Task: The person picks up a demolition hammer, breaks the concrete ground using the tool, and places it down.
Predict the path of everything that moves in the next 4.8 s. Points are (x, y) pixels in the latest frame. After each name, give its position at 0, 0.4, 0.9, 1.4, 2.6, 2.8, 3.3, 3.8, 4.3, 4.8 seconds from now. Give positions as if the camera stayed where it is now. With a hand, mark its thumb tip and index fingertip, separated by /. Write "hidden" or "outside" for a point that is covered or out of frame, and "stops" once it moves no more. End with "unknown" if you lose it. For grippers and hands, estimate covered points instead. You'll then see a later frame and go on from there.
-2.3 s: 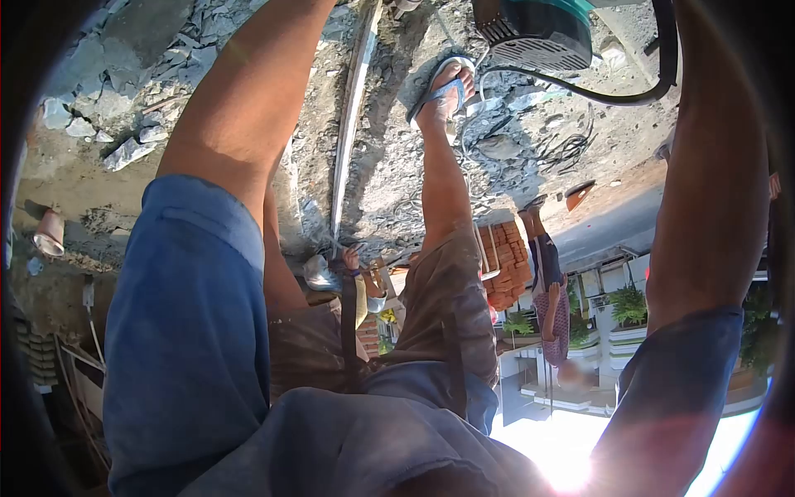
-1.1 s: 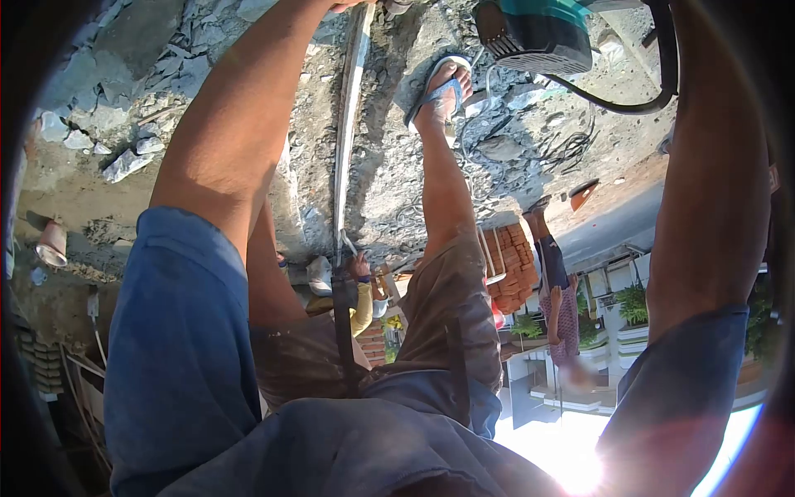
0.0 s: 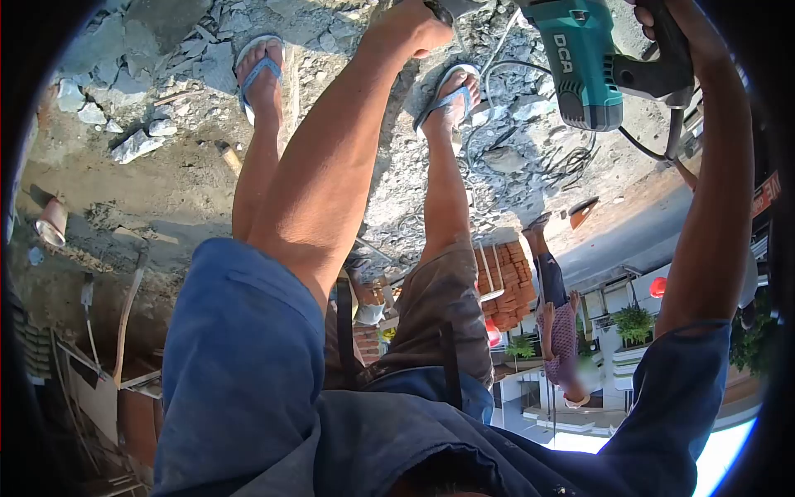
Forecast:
teal and grey demolition hammer: (574, 50) (528, 187) (572, 215) (551, 224) (711, 322) hidden hidden hidden hidden hidden
left hand: (433, 45)/(415, 54) (436, 175)/(415, 169) (464, 225)/(453, 203) (478, 298)/(466, 248) (627, 441)/(636, 401) (666, 482)/(685, 453) unknown
right hand: outside (579, 271)/(590, 244) (625, 296)/(624, 280) (614, 302)/(616, 284) (725, 383)/(732, 354) unknown

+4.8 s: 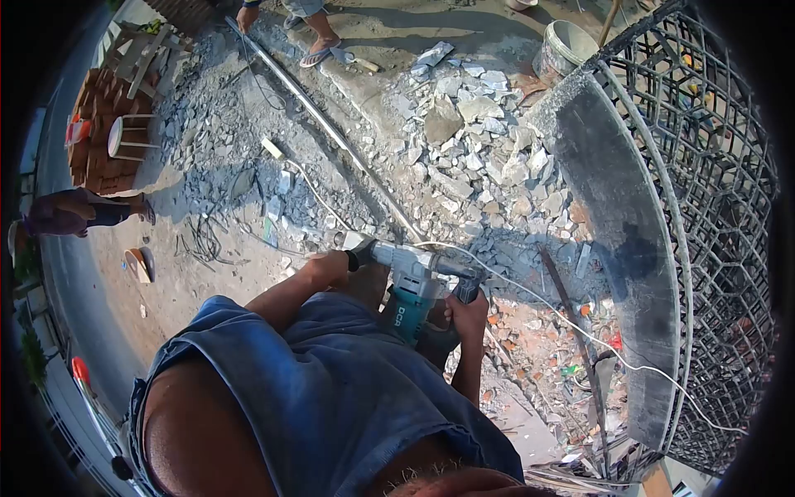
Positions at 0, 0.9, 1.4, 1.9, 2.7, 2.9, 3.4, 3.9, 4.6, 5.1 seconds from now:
teal and grey demolition hammer: (410, 276) (445, 334) (423, 309) (387, 292) (364, 275) (366, 277) (364, 278) stops
left hand: (340, 275)/(340, 269) (390, 352)/(385, 346) (385, 337)/(381, 332) (366, 309)/(362, 306) (343, 302)/(342, 304) (342, 304)/(342, 307) (345, 313)/(343, 315) (363, 401)/(364, 399) (341, 383)/(341, 376) (316, 380)/(316, 374)
right hand: (448, 292)/(458, 292) (476, 333)/(480, 333) (448, 300)/(455, 295) (419, 299)/(427, 290) (427, 339)/(431, 337) (423, 336)/(427, 331) (396, 336)/(397, 330) (471, 334)/(472, 329) (485, 328)/(486, 325) (455, 323)/(458, 314)

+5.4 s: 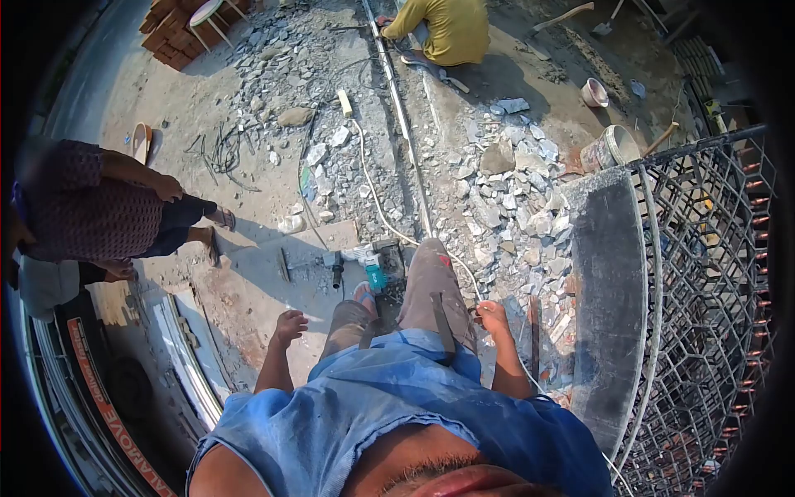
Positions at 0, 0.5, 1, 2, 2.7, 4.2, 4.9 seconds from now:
left hand: (301, 314)/(303, 310) (307, 300)/(307, 298) (438, 77)/(433, 75) (326, 282)/(321, 272) (283, 332)/(284, 334) (391, 259)/(393, 265) (379, 207)/(379, 211)
right hand: (476, 305)/(477, 300) (469, 259)/(469, 259) (527, 239)/(528, 241) (478, 318)/(476, 318) (477, 288)/(478, 284) (522, 202)/(521, 202) (514, 182)/(515, 186)

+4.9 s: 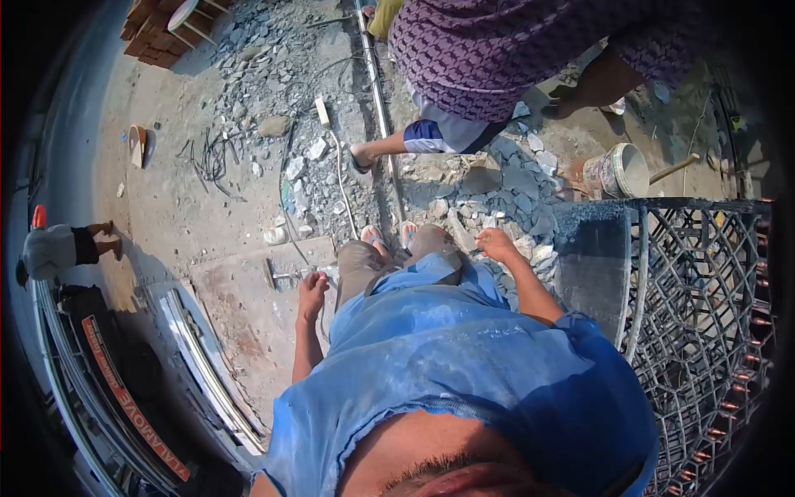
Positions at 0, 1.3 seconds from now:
left hand: (325, 272)/(327, 272) (384, 268)/(382, 272)
right hand: (473, 239)/(476, 239) (464, 201)/(473, 204)

